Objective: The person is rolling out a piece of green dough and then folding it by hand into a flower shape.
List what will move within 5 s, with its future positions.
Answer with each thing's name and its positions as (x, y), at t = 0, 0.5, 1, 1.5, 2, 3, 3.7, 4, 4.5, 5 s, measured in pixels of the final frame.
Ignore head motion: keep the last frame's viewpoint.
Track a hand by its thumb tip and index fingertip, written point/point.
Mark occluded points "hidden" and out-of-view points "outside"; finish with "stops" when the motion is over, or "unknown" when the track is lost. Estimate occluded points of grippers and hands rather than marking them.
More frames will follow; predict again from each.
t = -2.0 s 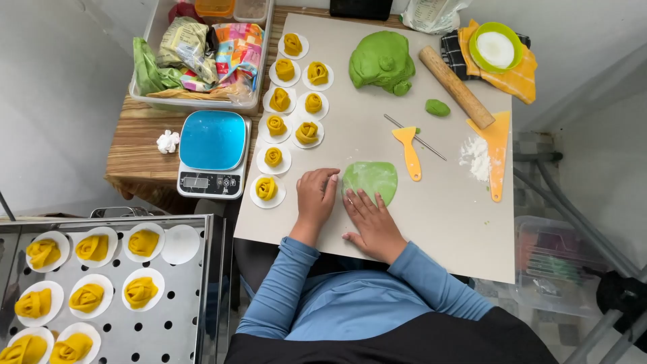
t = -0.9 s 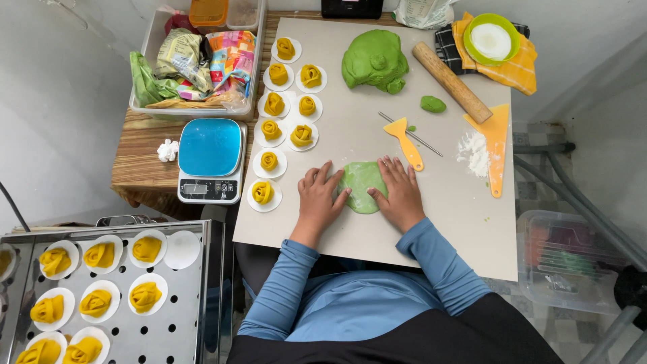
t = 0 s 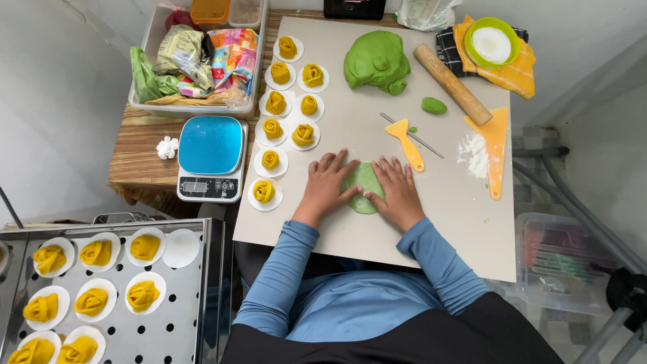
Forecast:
left hand: (362, 188)/(357, 163) (358, 182)/(356, 160) (355, 189)/(354, 156) (354, 180)/(353, 158) (336, 171)/(342, 154) (336, 167)/(338, 153) (336, 168)/(338, 154) stops
right hand: (362, 192)/(373, 163) (365, 190)/(380, 164) (367, 190)/(384, 192) (358, 197)/(370, 172) (331, 209)/(341, 169) (335, 230)/(344, 188) (339, 235)/(347, 197) (346, 228)/(350, 199) (338, 225)/(345, 189) (378, 175)/(383, 149)

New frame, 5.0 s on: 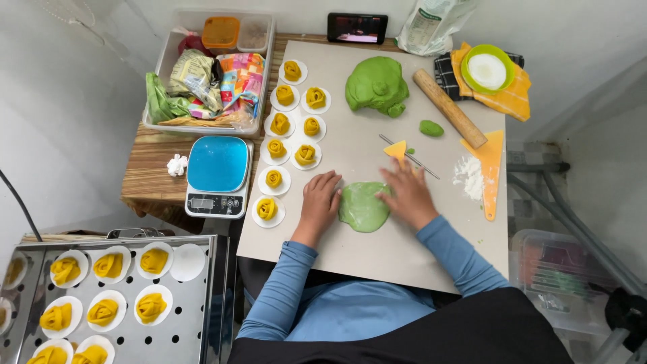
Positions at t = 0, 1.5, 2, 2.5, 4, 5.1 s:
wooden rolling pin: (449, 108) (369, 207) (368, 203) (365, 220) (367, 196) (365, 207)
left hand: (339, 191)/(340, 176) (346, 191)/(338, 169) (350, 184)/(335, 160) (349, 226)/(328, 198) (354, 179)/(332, 151) (360, 211)/(333, 179)
right hand: (376, 195)/(381, 170) (378, 212)/(384, 186) (381, 198)/(384, 175) (374, 233)/(386, 201) (366, 186)/(379, 157) (364, 214)/(377, 181)

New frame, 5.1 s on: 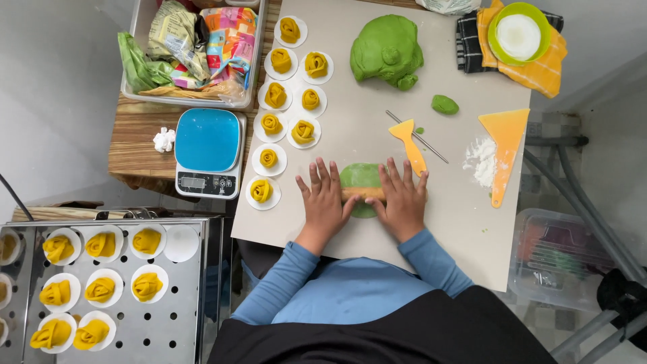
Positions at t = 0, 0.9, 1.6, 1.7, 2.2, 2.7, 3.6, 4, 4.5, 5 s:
wooden rolling pin: (366, 194) (369, 204) (477, 118) (478, 113) (460, 89) (464, 97) stops
left hand: (360, 197)/(333, 163) (357, 218)/(338, 184) (358, 214)/(333, 180) (358, 214)/(334, 179) (349, 209)/(336, 188) (342, 209)/(336, 199) (361, 216)/(338, 181) (364, 191)/(357, 163) (356, 186)/(351, 165) (353, 185)/(351, 165)
right hand: (365, 201)/(380, 165) (365, 222)/(373, 191) (471, 156)/(492, 131) (476, 146)/(493, 122) (463, 121)/(478, 95) (380, 194)/(383, 170) (360, 198)/(375, 167) (374, 191)/(388, 168) (379, 187)/(391, 174) (381, 189)/(393, 179)

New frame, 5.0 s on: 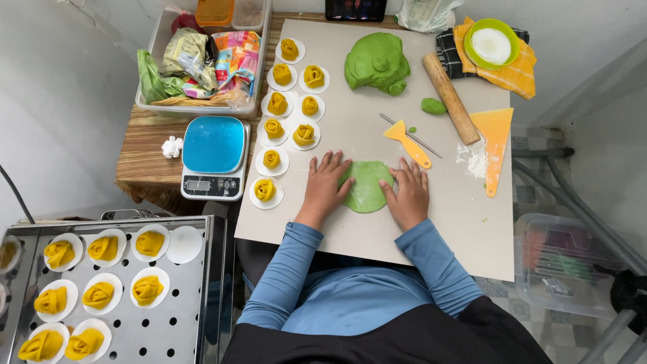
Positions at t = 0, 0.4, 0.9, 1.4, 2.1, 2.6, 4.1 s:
small orange scraper: (407, 142) (407, 142) (411, 140) (403, 150) (407, 157) (430, 170) (404, 164)
right hand: (380, 182)/(391, 173) (384, 185)/(393, 177) (409, 166)/(429, 149) (413, 164)/(422, 157) (411, 164)/(419, 166) (429, 165)/(443, 155) (396, 168)/(396, 163)

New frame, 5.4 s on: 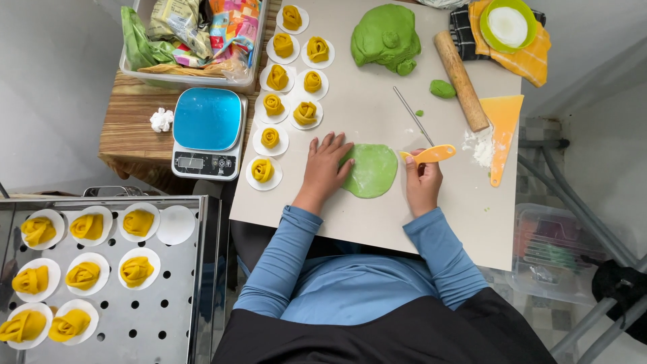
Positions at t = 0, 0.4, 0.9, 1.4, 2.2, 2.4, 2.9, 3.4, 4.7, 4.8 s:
small orange scraper: (427, 156) (416, 156) (400, 171) (392, 173) (389, 171) (389, 172) (409, 182) (417, 161) (404, 153) (404, 153)
right hand: (412, 158)/(415, 155) (403, 160)/(405, 155) (390, 175)/(389, 172) (382, 176)/(382, 173) (379, 174)/(378, 172) (378, 174)/(378, 173) (397, 185)/(396, 183) (406, 156)/(408, 159) (392, 151)/(397, 151) (392, 152)/(397, 150)

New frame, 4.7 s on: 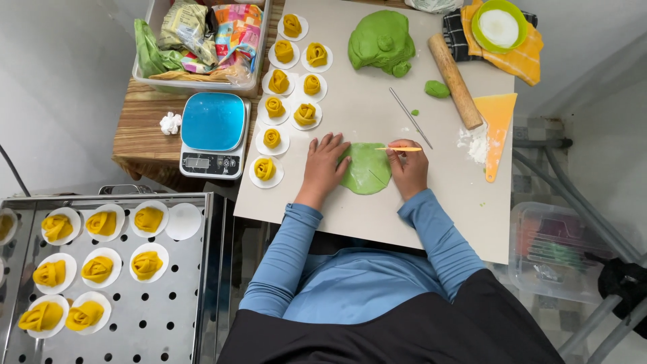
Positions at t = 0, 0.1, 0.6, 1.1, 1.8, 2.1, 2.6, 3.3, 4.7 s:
small orange scraper: (398, 149) (398, 149) (401, 149) (404, 149) (390, 152) (387, 154) (387, 154) (391, 152) (380, 146)
right hand: (387, 148)/(392, 147) (387, 148)/(392, 147) (389, 150)/(394, 149) (391, 150)/(397, 150) (381, 155)/(389, 156) (379, 157)/(387, 157) (378, 156)/(388, 158) (382, 154)/(388, 157) (372, 150)/(381, 126)

